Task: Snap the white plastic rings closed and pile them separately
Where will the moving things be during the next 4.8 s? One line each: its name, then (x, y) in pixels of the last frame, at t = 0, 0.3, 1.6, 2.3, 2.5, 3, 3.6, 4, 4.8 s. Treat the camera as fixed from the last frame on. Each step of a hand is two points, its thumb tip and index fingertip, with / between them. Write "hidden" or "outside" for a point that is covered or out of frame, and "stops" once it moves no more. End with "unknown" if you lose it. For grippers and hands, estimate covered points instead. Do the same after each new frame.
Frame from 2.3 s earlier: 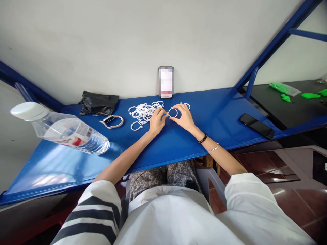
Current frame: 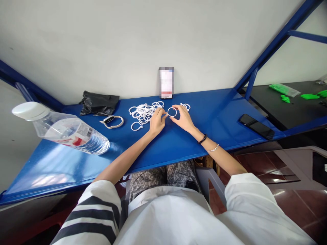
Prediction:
white plastic snap ring: (172, 112) (173, 111) (172, 111) (170, 112) (169, 111) (168, 111) (167, 112) stops
left hand: (166, 114)/(166, 115) (167, 114)/(167, 115) (167, 114)/(169, 114) (167, 111)/(166, 116) (165, 110)/(165, 116) (165, 110)/(165, 115) (172, 116)/(168, 107) stops

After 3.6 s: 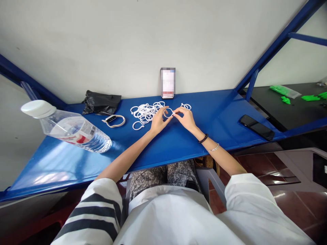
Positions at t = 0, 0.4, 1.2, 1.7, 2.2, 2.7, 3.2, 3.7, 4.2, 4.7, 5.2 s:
left hand: (173, 116)/(170, 107) (173, 115)/(167, 107) (173, 116)/(169, 108) (173, 116)/(169, 108) (173, 116)/(170, 109) (173, 116)/(170, 109) (173, 117)/(170, 109) (173, 116)/(169, 108) (173, 116)/(168, 109) (171, 115)/(170, 117) (171, 113)/(170, 119)

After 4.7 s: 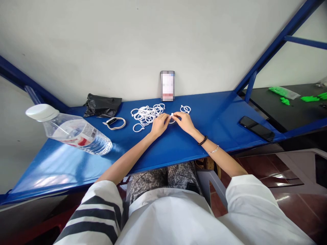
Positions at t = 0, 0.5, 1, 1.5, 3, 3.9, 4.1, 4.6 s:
white plastic snap ring: (171, 119) (171, 119) (172, 122) (169, 125) (168, 117) stops
left hand: (171, 117)/(170, 119) (171, 115)/(170, 121) (170, 120)/(169, 127) (168, 118)/(168, 127) (172, 118)/(170, 118) (170, 119)/(167, 109) stops

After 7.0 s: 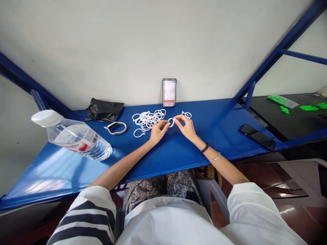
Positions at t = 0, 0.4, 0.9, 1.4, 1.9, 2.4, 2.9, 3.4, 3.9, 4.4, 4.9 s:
left hand: (170, 123)/(170, 123) (174, 127)/(172, 128) (168, 122)/(170, 124) (168, 121)/(169, 125) (173, 126)/(169, 118) (170, 123)/(170, 116) (171, 125)/(173, 121) (172, 125)/(172, 124) (171, 125)/(170, 130) (171, 124)/(169, 121) (168, 122)/(168, 123)

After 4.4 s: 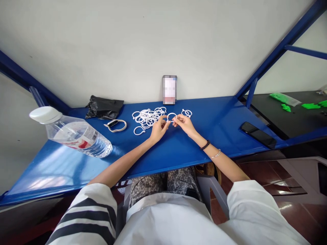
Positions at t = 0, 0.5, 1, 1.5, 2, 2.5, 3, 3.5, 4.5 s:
left hand: (171, 121)/(170, 119) (169, 120)/(169, 121) (169, 121)/(170, 122) (169, 122)/(170, 124) (170, 121)/(172, 123) (171, 123)/(171, 123) (169, 122)/(168, 125) (171, 123)/(170, 124) (172, 123)/(169, 127)
right hand: (173, 118)/(173, 120) (173, 118)/(172, 118) (171, 124)/(169, 116) (171, 124)/(169, 118) (170, 126)/(171, 119) (172, 126)/(170, 120) (170, 125)/(168, 122) (173, 119)/(172, 121) (172, 124)/(168, 121)

